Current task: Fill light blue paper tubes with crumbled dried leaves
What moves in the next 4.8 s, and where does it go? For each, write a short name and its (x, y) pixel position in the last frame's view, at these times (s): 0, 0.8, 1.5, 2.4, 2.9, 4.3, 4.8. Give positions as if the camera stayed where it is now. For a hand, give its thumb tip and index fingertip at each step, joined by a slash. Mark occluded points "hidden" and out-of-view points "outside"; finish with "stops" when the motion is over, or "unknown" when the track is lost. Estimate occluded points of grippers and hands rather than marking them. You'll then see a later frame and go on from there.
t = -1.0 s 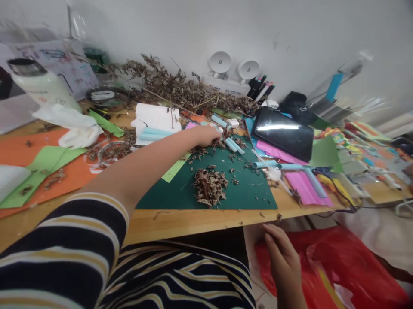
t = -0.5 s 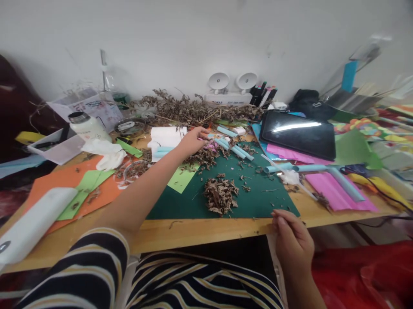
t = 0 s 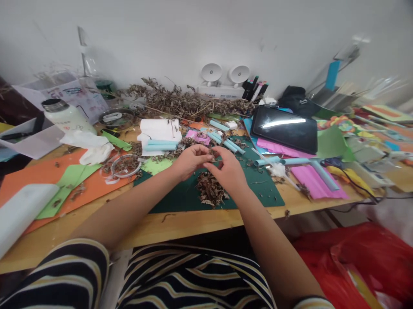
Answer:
small dried leaf sprig: hidden hidden (207, 163) (234, 168) (225, 169) (232, 179) hidden
left hand: (214, 157)/(208, 154) (199, 153)/(202, 154) (212, 154)/(208, 157) (220, 180)/(224, 178) (224, 175)/(216, 183) (225, 171)/(222, 178) (208, 154)/(204, 163)
right hand: (206, 164)/(211, 148) (230, 175)/(229, 174) (221, 166)/(222, 153) (239, 168)/(242, 167) (228, 174)/(229, 164) (237, 177)/(233, 181) (256, 175)/(251, 178)

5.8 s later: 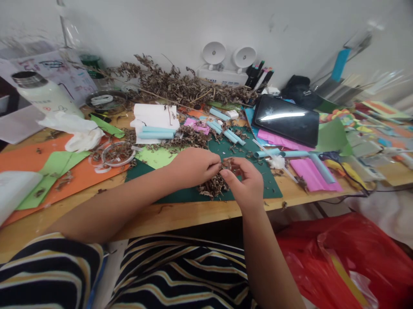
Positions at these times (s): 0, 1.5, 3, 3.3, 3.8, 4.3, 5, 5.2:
small dried leaf sprig: hidden hidden (225, 150) (213, 153) (215, 151) (209, 146) hidden hidden
right hand: (222, 168)/(224, 163) (240, 137)/(236, 138) (227, 143)/(227, 141) (215, 153)/(217, 142) (214, 155)/(215, 149) (206, 152)/(209, 160) (222, 157)/(216, 151) (199, 154)/(199, 148)

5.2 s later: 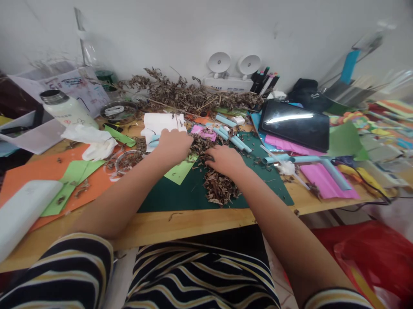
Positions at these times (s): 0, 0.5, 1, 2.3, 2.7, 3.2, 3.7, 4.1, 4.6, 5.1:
left hand: (187, 150)/(185, 147) (204, 154)/(199, 158) (211, 145)/(204, 154) (159, 133)/(161, 132) (182, 130)/(175, 131) (213, 153)/(208, 158) (209, 147)/(202, 157) (202, 150)/(207, 152) (219, 157)/(211, 168) (181, 133)/(174, 140)
right hand: (208, 162)/(207, 156) (205, 162)/(205, 145) (213, 152)/(208, 145) (222, 177)/(217, 169) (217, 158)/(218, 159) (222, 156)/(220, 154) (228, 156)/(230, 159) (224, 157)/(225, 159) (223, 159)/(224, 160) (232, 171)/(224, 170)

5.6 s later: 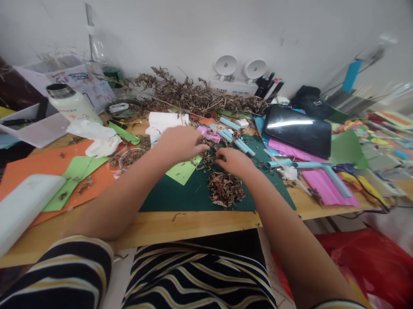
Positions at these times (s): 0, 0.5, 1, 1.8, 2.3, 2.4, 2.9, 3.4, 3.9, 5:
left hand: (207, 149)/(192, 148) (218, 156)/(215, 160) (226, 168)/(219, 167) (223, 164)/(216, 169) (205, 166)/(209, 162) (205, 164)/(207, 163) (204, 153)/(206, 155) (220, 160)/(217, 160) (211, 164)/(217, 167) (236, 170)/(234, 169)
right hand: (219, 161)/(217, 161) (226, 158)/(227, 159) (242, 173)/(242, 173) (240, 165)/(236, 165) (239, 178)/(241, 178) (247, 182)/(246, 181) (255, 196)/(252, 190) (246, 182)/(248, 172) (252, 189)/(253, 182) (239, 177)/(237, 171)

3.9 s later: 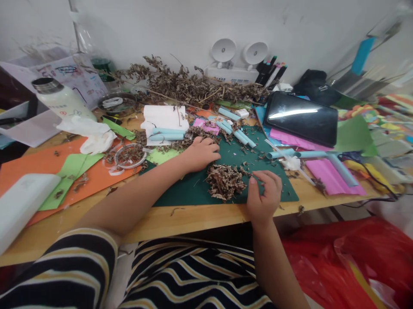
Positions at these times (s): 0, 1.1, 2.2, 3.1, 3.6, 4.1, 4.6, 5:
left hand: (210, 158)/(216, 160) (235, 162)/(233, 161) (214, 155)/(215, 155) (228, 154)/(224, 159) (226, 157)/(227, 156) (232, 166)/(216, 168) (232, 165)/(222, 168) (237, 178)/(228, 180)
right hand: (253, 181)/(254, 174) (239, 169)/(236, 163) (248, 176)/(246, 177) (264, 173)/(260, 171) (255, 174)/(253, 170) (249, 176)/(247, 176) (247, 177)/(248, 176) (241, 176)/(239, 176)

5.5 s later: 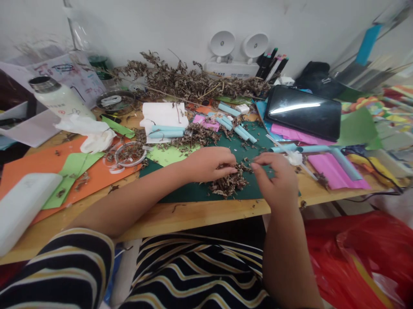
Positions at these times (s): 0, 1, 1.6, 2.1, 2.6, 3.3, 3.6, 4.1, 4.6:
small dried leaf sprig: hidden hidden hidden hidden hidden hidden (219, 132) (231, 135) (242, 142)
left hand: (236, 172)/(230, 172) (189, 134)/(185, 124) (201, 127)/(199, 116) (192, 132)/(197, 119) (191, 131)/(195, 127) (194, 118)/(195, 116) (197, 125)/(201, 119) (211, 144)/(208, 145) (219, 151)/(226, 150)
right hand: (253, 165)/(253, 165) (203, 184)/(204, 186) (273, 171)/(273, 169) (248, 169)/(246, 167) (254, 169)/(250, 169) (219, 137)/(221, 127) (221, 132)/(217, 131) (230, 139)/(225, 135) (249, 143)/(249, 139)

